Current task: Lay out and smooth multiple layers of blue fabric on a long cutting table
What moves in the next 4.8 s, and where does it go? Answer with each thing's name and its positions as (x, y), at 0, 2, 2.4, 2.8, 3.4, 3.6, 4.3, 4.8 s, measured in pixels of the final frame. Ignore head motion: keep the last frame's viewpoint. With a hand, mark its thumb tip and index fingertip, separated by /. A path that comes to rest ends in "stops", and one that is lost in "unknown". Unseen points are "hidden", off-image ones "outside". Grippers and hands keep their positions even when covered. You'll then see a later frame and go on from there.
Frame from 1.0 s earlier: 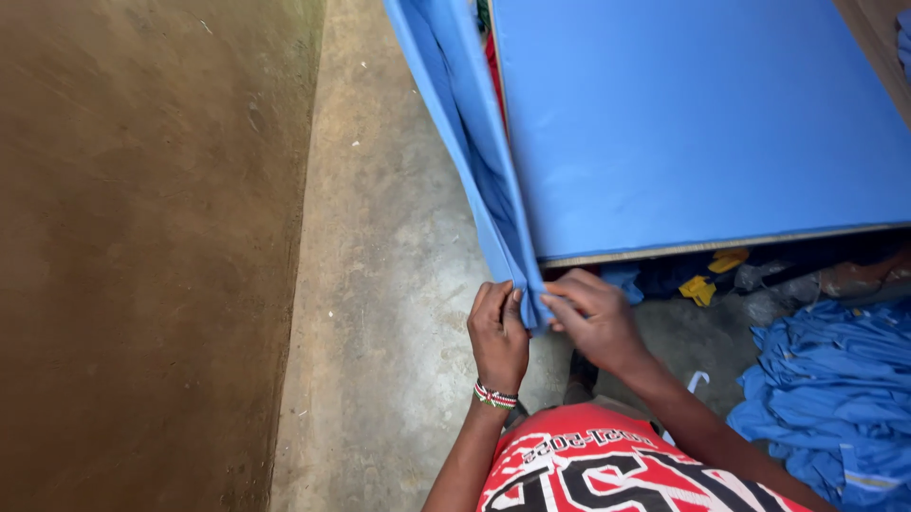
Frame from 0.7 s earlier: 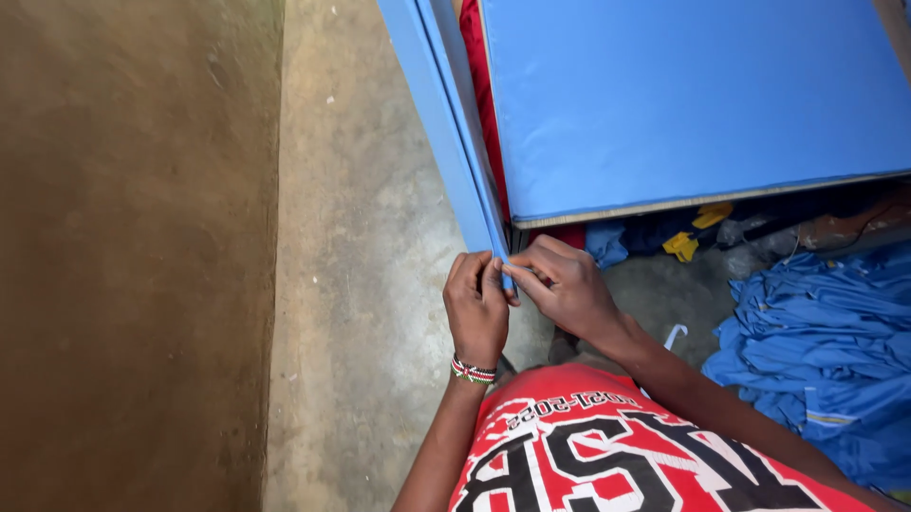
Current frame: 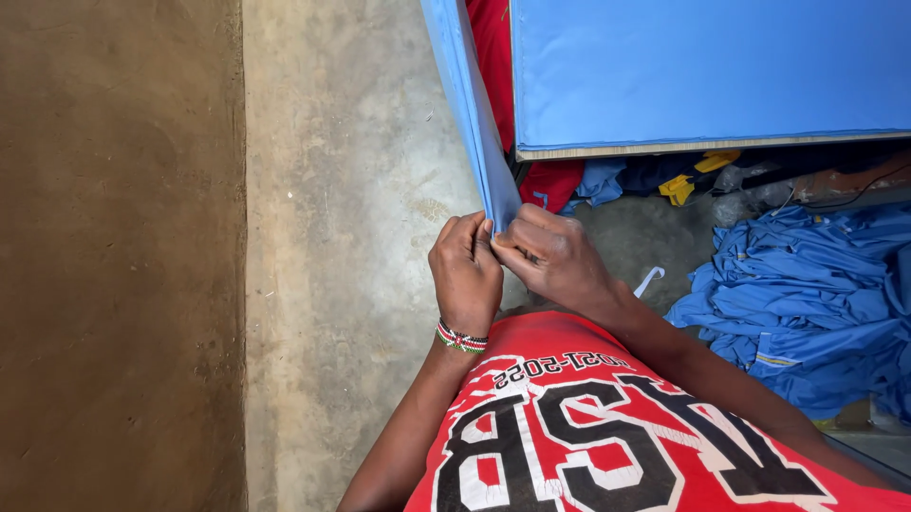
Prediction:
blue fabric sheet: (467, 92) outside outside outside outside outside outside outside
left hand: (483, 218)/(495, 215) outside (323, 179)/(323, 182) (415, 119)/(417, 127) (512, 95)/(512, 104) (517, 95)/(512, 99) (514, 117)/(511, 124) (506, 127)/(502, 132)
right hand: (496, 237)/(511, 251) (577, 173)/(571, 170) (831, 108)/(845, 105) (901, 85)/outside outside outside outside outside

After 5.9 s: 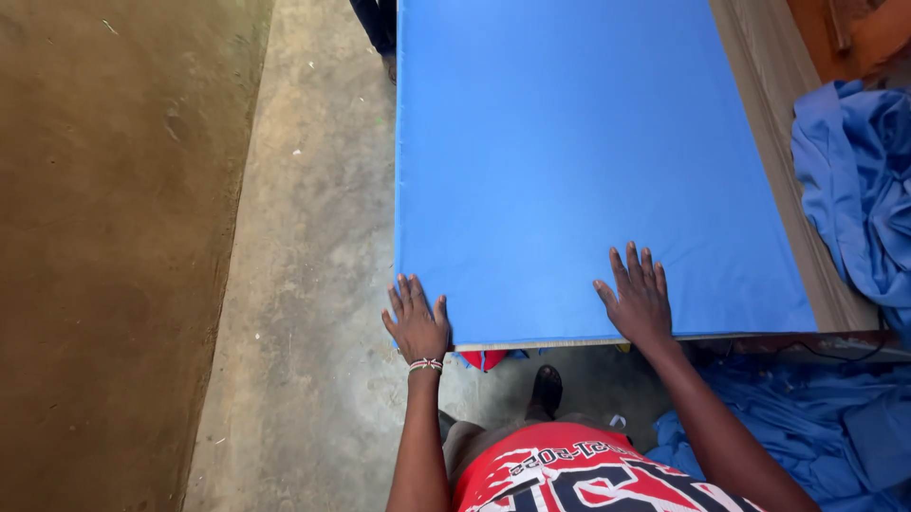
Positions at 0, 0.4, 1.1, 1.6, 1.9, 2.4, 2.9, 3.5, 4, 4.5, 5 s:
left hand: (442, 296)/(411, 277) (408, 305)/(408, 307) (404, 307)/(407, 308) (401, 308)/(405, 308) stops
right hand: (592, 284)/(610, 252) (587, 284)/(605, 255) (547, 310)/(562, 289) (555, 317)/(555, 298) stops

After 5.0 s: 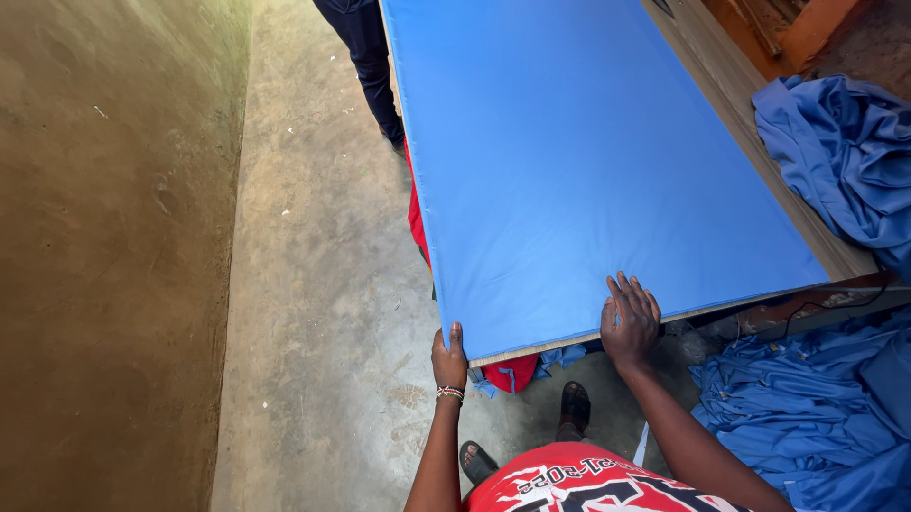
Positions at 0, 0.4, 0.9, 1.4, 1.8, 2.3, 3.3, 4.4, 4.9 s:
left hand: (454, 321)/(454, 326) (454, 320)/(455, 328) (454, 320)/(455, 328) (454, 321)/(455, 328) (454, 321)/(455, 328) (454, 321)/(454, 327) (453, 323)/(449, 326) (455, 322)/(459, 321) (422, 371)/(431, 367)
right hand: (610, 297)/(607, 279) (612, 297)/(609, 278) (612, 298)/(609, 279) (612, 298)/(609, 279) (611, 299)/(607, 279) (612, 299)/(608, 279) (610, 302)/(602, 280) (616, 296)/(612, 277) (522, 336)/(512, 320)

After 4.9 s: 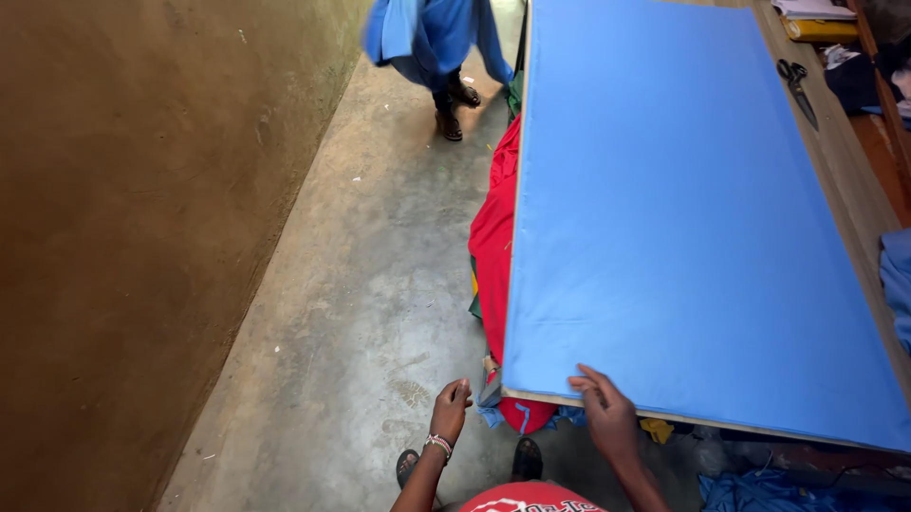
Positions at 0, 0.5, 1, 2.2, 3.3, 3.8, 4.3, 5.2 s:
blue fabric sheet: (427, 34) (427, 34) (391, 218) (335, 241) (455, 120) (470, 141) (499, 157) (461, 190)
left hand: (464, 380)/(470, 379) (298, 272)/(297, 279) (418, 307)/(406, 324) (158, 342)/(163, 339) (437, 264)/(435, 255) (397, 257)/(395, 243) (478, 271)/(480, 263) (439, 234)/(429, 250)
right hand: (586, 387)/(579, 366) (499, 322)/(490, 313) (386, 293)/(390, 292) (500, 352)/(505, 352) (485, 302)/(477, 291) (560, 216)/(560, 221) (513, 284)/(502, 275) (481, 331)/(478, 332)

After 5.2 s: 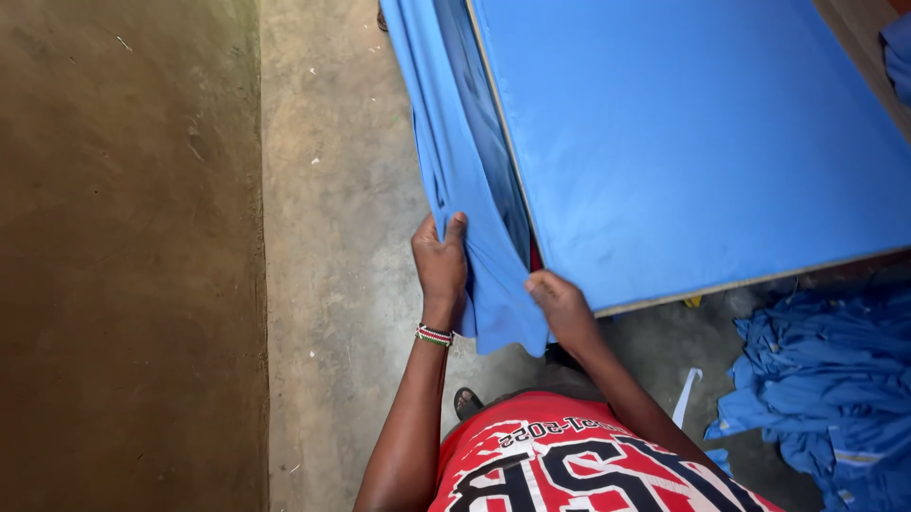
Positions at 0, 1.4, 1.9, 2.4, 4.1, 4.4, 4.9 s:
blue fabric sheet: (463, 149) (455, 209) (477, 232) (481, 233) (270, 204) (508, 172) (620, 114)
left hand: (463, 207)/(461, 227) (506, 331)/(509, 339) (503, 352)/(515, 347) (500, 360)/(514, 359) unknown
right hand: (528, 283)/(525, 285) (525, 351)/(522, 348) (520, 366)/(518, 363) (522, 377)/(525, 383) (587, 306)/(584, 310) (793, 245)/(804, 235) (900, 187)/(906, 185)

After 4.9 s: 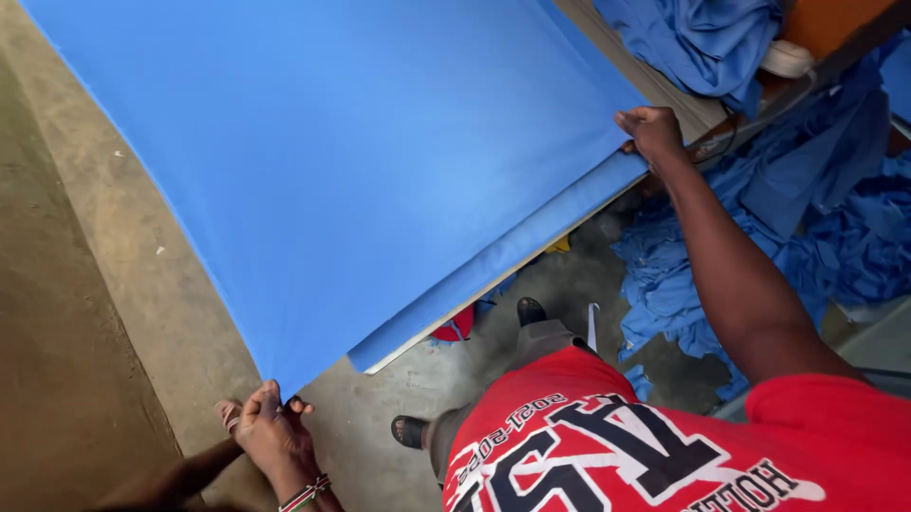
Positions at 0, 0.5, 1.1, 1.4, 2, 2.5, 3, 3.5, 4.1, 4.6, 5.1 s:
blue fabric sheet: (335, 142) (416, 145) (418, 163) (429, 201) (432, 179) (396, 85) (384, 67) stops
left hand: (270, 382)/(274, 395) (322, 330)/(327, 336) (338, 340)/(337, 348) (341, 356)/(338, 363) (342, 365)/(339, 368) (423, 268)/(391, 257) (470, 244)/(430, 223) (428, 264)/(390, 254) (350, 313)/(352, 320) (337, 318)/(349, 314) (334, 317)/(349, 315)
right hand: (618, 120)/(629, 113) (631, 114)/(635, 116) (647, 131)/(660, 129) (650, 141)/(668, 143) (653, 148)/(668, 147) (646, 149)/(658, 148) (632, 132)/(637, 105) (594, 130)/(597, 98) (595, 128)/(600, 99) (542, 195)/(551, 174) (544, 198)/(550, 180)

